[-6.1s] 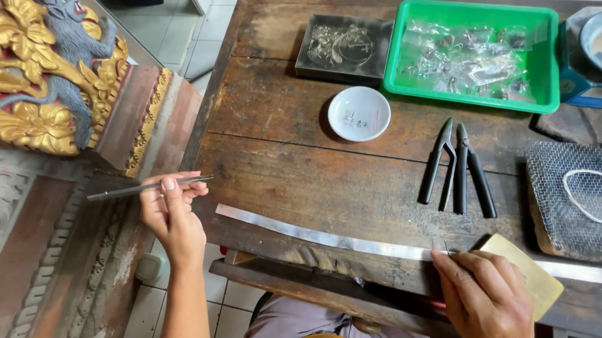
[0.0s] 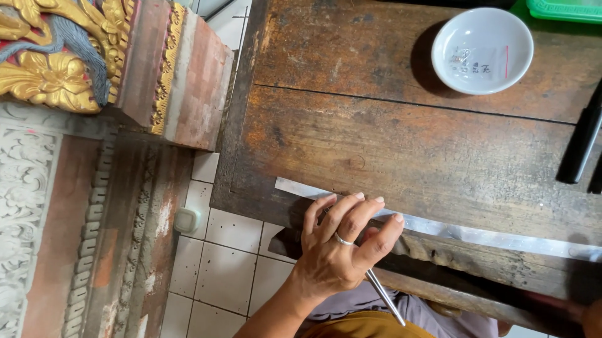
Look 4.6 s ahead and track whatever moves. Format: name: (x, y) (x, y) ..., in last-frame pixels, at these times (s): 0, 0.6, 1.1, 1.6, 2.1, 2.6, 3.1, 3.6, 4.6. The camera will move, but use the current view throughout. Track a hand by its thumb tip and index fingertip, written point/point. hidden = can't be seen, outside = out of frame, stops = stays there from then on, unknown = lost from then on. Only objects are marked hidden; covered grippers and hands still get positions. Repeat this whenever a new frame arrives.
steel tweezers: (373, 282) (410, 293) (423, 302) (440, 307) (471, 312) (526, 333) outside outside (548, 223)
left hand: (381, 229)/(402, 220) (424, 243)/(443, 228) (425, 251)/(459, 238) (445, 255)/(481, 243) (479, 267)/(514, 251) (525, 282)/(565, 258) outside outside/(599, 198) (536, 248)/(511, 210)

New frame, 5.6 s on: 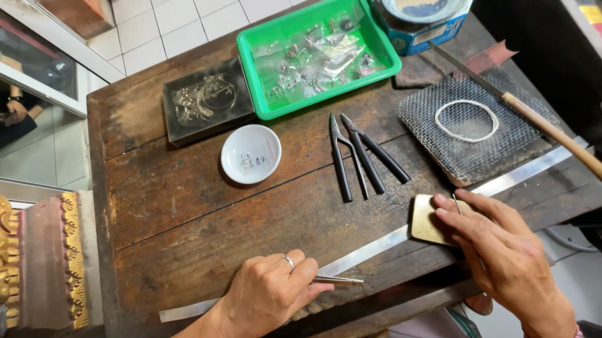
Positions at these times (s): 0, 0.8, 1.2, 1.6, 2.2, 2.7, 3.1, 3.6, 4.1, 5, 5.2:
steel tweezers: (320, 279) (312, 276) (268, 240) (254, 225) (313, 212) (323, 223) (325, 233) (326, 236) (319, 232) stops
thin metal scribe: (463, 222) (481, 210) (452, 204) (457, 211) (441, 276) (417, 259) (414, 259) (392, 265) (405, 271) (382, 290) (387, 286)
rectangular brass block: (442, 221) (441, 209) (436, 213) (434, 211) (449, 210) stops
left hand: (328, 289)/(302, 277) (317, 292)/(293, 275) (282, 242)/(284, 245) (263, 232)/(268, 226) (327, 224)/(325, 215) (334, 236)/(335, 230) (334, 248)/(340, 241) (336, 251)/(338, 244) (332, 247)/(331, 237) stops
right hand: (453, 231)/(441, 205) (423, 221)/(467, 189) (421, 212)/(438, 184) (443, 215)/(445, 194) (423, 251)/(417, 241) (392, 249)/(405, 245) (393, 254)/(406, 253) (376, 258)/(382, 258) (388, 258)/(382, 254) (369, 300)/(359, 282) (370, 286)/(366, 273)

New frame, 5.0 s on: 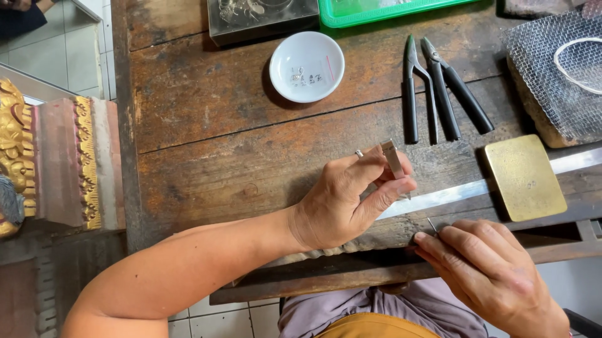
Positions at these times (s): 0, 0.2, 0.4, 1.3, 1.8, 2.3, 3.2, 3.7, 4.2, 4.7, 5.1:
steel tweezers: (397, 169) (398, 169) (399, 170) (413, 151) (406, 162) (403, 157) (411, 166) (413, 171) (411, 171) (410, 170) (415, 176)
thin metal scribe: (446, 248) (454, 244) (461, 209) (491, 237) (458, 251) (503, 234) (458, 219) stops
left hand: (410, 190)/(406, 179) (412, 191)/(406, 180) (410, 190)/(408, 180) (424, 173)/(410, 159) (418, 186)/(407, 167) (415, 182)/(403, 168) (420, 193)/(411, 173) (421, 197)/(413, 178) (418, 197)/(413, 173) (418, 196)/(413, 181) (422, 199)/(406, 192)
right hand: (423, 255)/(421, 234) (429, 241)/(432, 226) (437, 210)/(438, 198) (470, 218)/(466, 204) (439, 228)/(440, 232) (476, 217)/(475, 219) (440, 215)/(452, 212) stops

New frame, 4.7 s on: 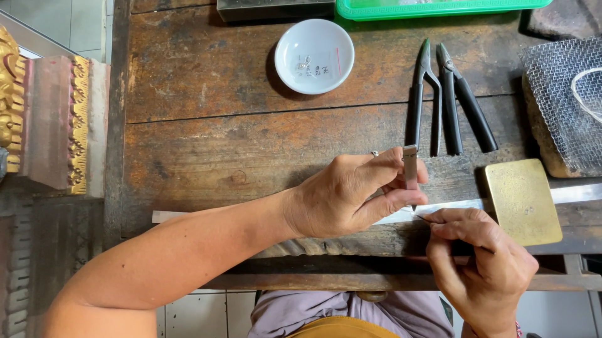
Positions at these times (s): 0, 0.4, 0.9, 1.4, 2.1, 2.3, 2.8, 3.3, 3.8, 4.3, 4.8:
steel tweezers: (411, 177) (416, 184) (397, 142) (378, 115) (423, 161) (422, 165) (428, 169) (431, 172) (434, 176) (442, 169) (430, 166)
thin metal scribe: (454, 233) (453, 232) (447, 230) (450, 228) (454, 229) (457, 232) (457, 234) (459, 234) (457, 235) (460, 238) (479, 250)
left hand: (416, 204)/(413, 188) (420, 208)/(404, 198) (405, 150)/(407, 151) (389, 124)/(392, 113) (428, 192)/(431, 170) (428, 194)/(428, 175) (433, 200)/(428, 186) (432, 201)/(424, 184) (435, 204)/(424, 191) (439, 203)/(426, 185) (434, 199)/(421, 182)
right hand: (433, 227)/(448, 226) (432, 227)/(445, 226) (427, 226)/(437, 229) (430, 224)/(440, 225) (433, 225)/(446, 224) (434, 226)/(446, 226) (434, 227)/(448, 227) (435, 227)/(448, 227) (433, 228)/(447, 228) (437, 228)/(452, 230) (444, 231)/(465, 235)

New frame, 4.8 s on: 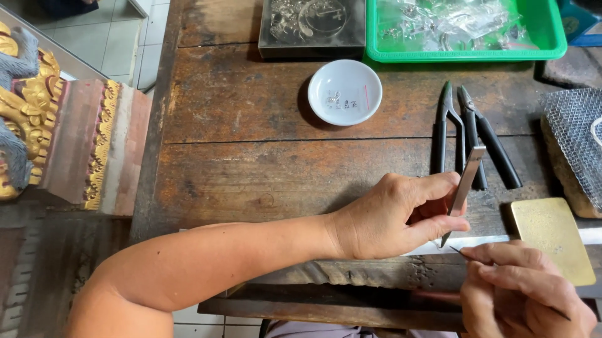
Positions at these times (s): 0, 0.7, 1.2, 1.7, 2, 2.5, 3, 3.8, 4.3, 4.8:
steel tweezers: (460, 196) (462, 198) (465, 192) (470, 190) (472, 190) (488, 199) (488, 201) (479, 202) (472, 207) (485, 240)
thin metal scribe: (509, 282) (503, 270) (492, 274) (482, 271) (479, 268) (483, 272) (483, 275) (478, 269) (472, 264) (509, 246)
left hand: (465, 227)/(451, 211) (465, 230)/(451, 215) (468, 226)/(452, 207) (471, 226)/(458, 203) (472, 226)/(460, 202) (474, 233)/(483, 189) (476, 234)/(482, 193) (471, 231)/(465, 213) (467, 236)/(473, 220) (468, 260)/(483, 237)
right hand: (471, 261)/(494, 265) (474, 260)/(491, 259) (469, 265)/(488, 261) (453, 258)/(472, 259) (453, 260)/(469, 261) (454, 264)/(469, 259) (454, 266)/(469, 258) (450, 264)/(467, 261) (454, 260)/(467, 263) (482, 249)/(494, 242)

